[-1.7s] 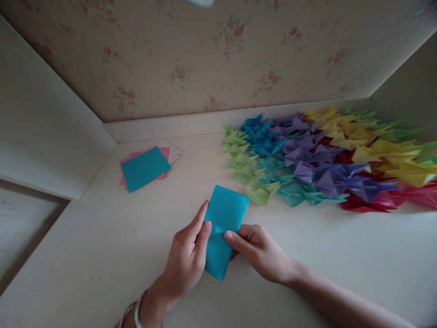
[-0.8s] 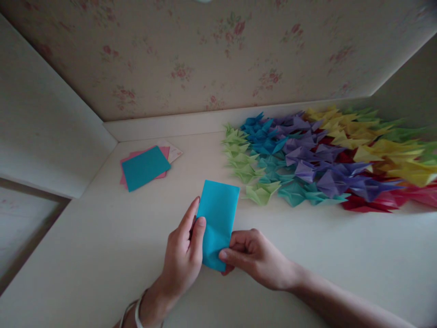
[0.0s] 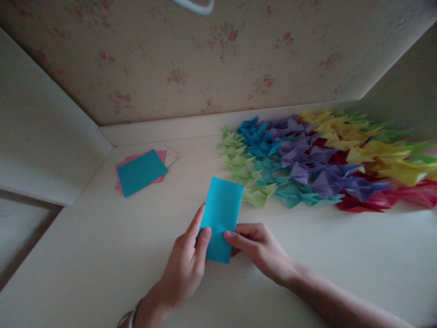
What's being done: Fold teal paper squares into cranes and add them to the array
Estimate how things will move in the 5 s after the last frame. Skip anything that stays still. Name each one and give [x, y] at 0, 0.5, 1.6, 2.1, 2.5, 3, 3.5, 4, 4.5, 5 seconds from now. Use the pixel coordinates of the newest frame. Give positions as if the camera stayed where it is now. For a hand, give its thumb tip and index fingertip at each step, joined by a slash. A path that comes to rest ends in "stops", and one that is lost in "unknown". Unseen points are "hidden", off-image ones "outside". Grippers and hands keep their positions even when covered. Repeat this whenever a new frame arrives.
teal origami paper: [222, 220] [231, 231] [229, 229] [219, 224] [219, 226] [223, 246] [221, 246] [222, 247] [222, 250] [222, 255]
left hand: [208, 228]/[205, 205] [216, 239]/[218, 211] [215, 241]/[214, 211] [208, 226]/[200, 203] [191, 218]/[204, 207] [215, 233]/[218, 236] [216, 233]/[214, 214] [215, 230]/[218, 214] [215, 232]/[219, 215] [214, 231]/[220, 224]
right hand: [223, 231]/[226, 252] [253, 198]/[248, 212] [246, 203]/[238, 220] [242, 227]/[231, 211] [237, 237]/[230, 236] [236, 232]/[240, 243] [237, 235]/[231, 230] [234, 230]/[224, 225] [229, 233]/[217, 225] [228, 234]/[218, 236]

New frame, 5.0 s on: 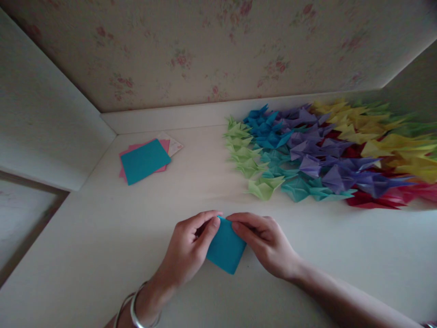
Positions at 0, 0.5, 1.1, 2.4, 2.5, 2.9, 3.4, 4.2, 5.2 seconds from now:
teal origami paper: [226, 245] [224, 247] [218, 238] [217, 236] [217, 237] [217, 236] [220, 243] [220, 243] [219, 211]
left hand: [218, 222]/[224, 215] [218, 219]/[219, 232] [205, 214]/[209, 223] [200, 212]/[204, 222] [200, 213]/[204, 222] [200, 211]/[205, 221] [205, 214]/[209, 223] [206, 215]/[210, 224] [228, 232]/[232, 219]
right hand: [233, 225]/[222, 226] [230, 227]/[219, 226] [226, 225]/[224, 231] [220, 241]/[222, 262] [220, 242]/[222, 263] [219, 244]/[223, 267] [235, 211]/[232, 237] [231, 223]/[238, 258] [228, 242]/[221, 216]

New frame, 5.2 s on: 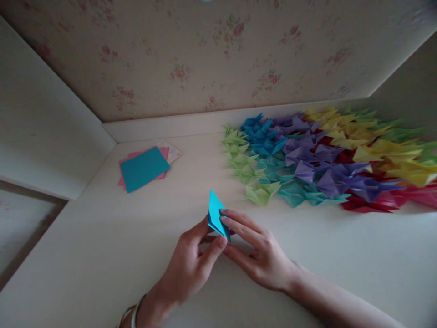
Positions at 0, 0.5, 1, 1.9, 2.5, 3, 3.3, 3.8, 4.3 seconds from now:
teal origami paper: [217, 217] [237, 221] [240, 227] [220, 221] [207, 217] [207, 207] [210, 207] [216, 216] [214, 206]
left hand: [225, 238]/[230, 226] [229, 245]/[240, 221] [225, 242]/[238, 222] [217, 233]/[223, 224] [209, 216]/[208, 216] [205, 214]/[194, 209] [202, 217]/[199, 221] [209, 222]/[210, 216] [216, 226]/[219, 219]
right hand: [226, 248]/[218, 222] [245, 220]/[239, 223] [250, 221]/[241, 218] [238, 230]/[243, 218] [242, 245]/[224, 229] [233, 234]/[228, 227] [233, 235]/[227, 233] [232, 239]/[219, 233] [236, 224]/[232, 229]

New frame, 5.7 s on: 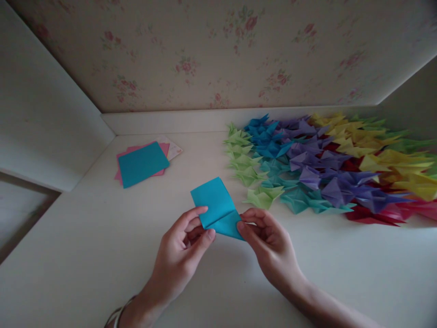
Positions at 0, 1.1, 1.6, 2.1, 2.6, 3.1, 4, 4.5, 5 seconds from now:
teal origami paper: [218, 210] [220, 209] [218, 210] [218, 209] [214, 218] [214, 223] [215, 225] [212, 218] [220, 224]
left hand: [213, 230]/[208, 210] [212, 228]/[212, 222] [213, 229]/[214, 221] [211, 223]/[196, 212] [217, 229]/[218, 240] [219, 233]/[219, 250] [220, 234]/[222, 252] [220, 229]/[222, 244] [223, 235]/[224, 253]
right hand: [239, 224]/[243, 221] [240, 223]/[242, 222] [240, 220]/[243, 221] [238, 222]/[240, 224] [237, 223]/[239, 223] [237, 221]/[239, 224] [237, 222]/[238, 224] [229, 231]/[233, 221] [220, 244]/[226, 217]

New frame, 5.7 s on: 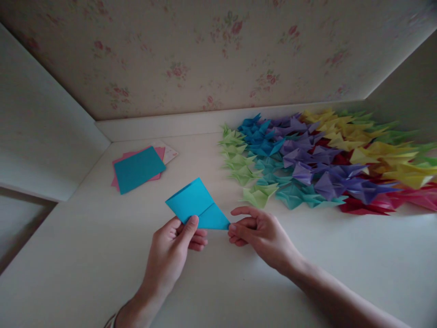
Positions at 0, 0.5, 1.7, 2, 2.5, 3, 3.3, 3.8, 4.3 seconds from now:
teal origami paper: [197, 208] [215, 217] [217, 216] [217, 216] [215, 222] [215, 223] [218, 226] [220, 227] [210, 219]
left hand: [199, 216]/[201, 230] [197, 224]/[200, 206] [209, 230]/[211, 221] [211, 227]/[207, 209] [217, 232]/[220, 238] [216, 233]/[217, 240] [217, 234]/[216, 247] [216, 235]/[217, 247] [205, 223]/[208, 231]
right hand: [229, 223]/[230, 217] [235, 239]/[229, 212] [232, 224]/[231, 233] [232, 222]/[236, 229] [231, 224]/[236, 225] [231, 225]/[234, 224] [225, 231]/[229, 222] [223, 239]/[222, 225] [231, 225]/[231, 218]

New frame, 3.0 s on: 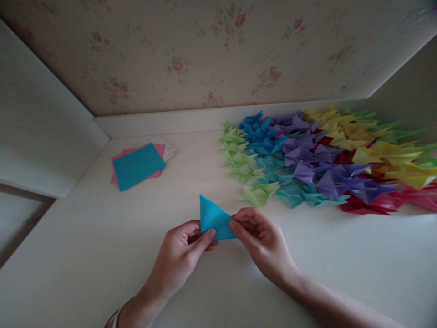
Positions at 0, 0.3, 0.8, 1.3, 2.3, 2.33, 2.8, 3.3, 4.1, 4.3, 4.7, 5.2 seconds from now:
teal origami paper: [214, 221] [218, 224] [219, 225] [210, 217] [237, 254] [237, 254] [220, 227] [212, 240] [198, 246] [202, 254] [215, 227] [225, 230]
left hand: [216, 231]/[217, 238] [216, 232]/[216, 245] [216, 233]/[216, 244] [205, 221]/[208, 229] [226, 243]/[223, 266] [226, 242]/[223, 264] [209, 226]/[214, 233] [202, 221]/[204, 231] [184, 215]/[186, 220] [189, 218]/[192, 225] [209, 226]/[209, 219] [214, 233]/[208, 220]
right hand: [231, 223]/[234, 222] [225, 229]/[229, 220] [223, 237]/[222, 223] [231, 223]/[231, 216] [236, 213]/[235, 223] [237, 211]/[235, 221] [220, 234]/[221, 249] [221, 247]/[245, 267] [209, 273]/[224, 297] [211, 275]/[221, 292] [224, 237]/[230, 259] [230, 224]/[233, 243]

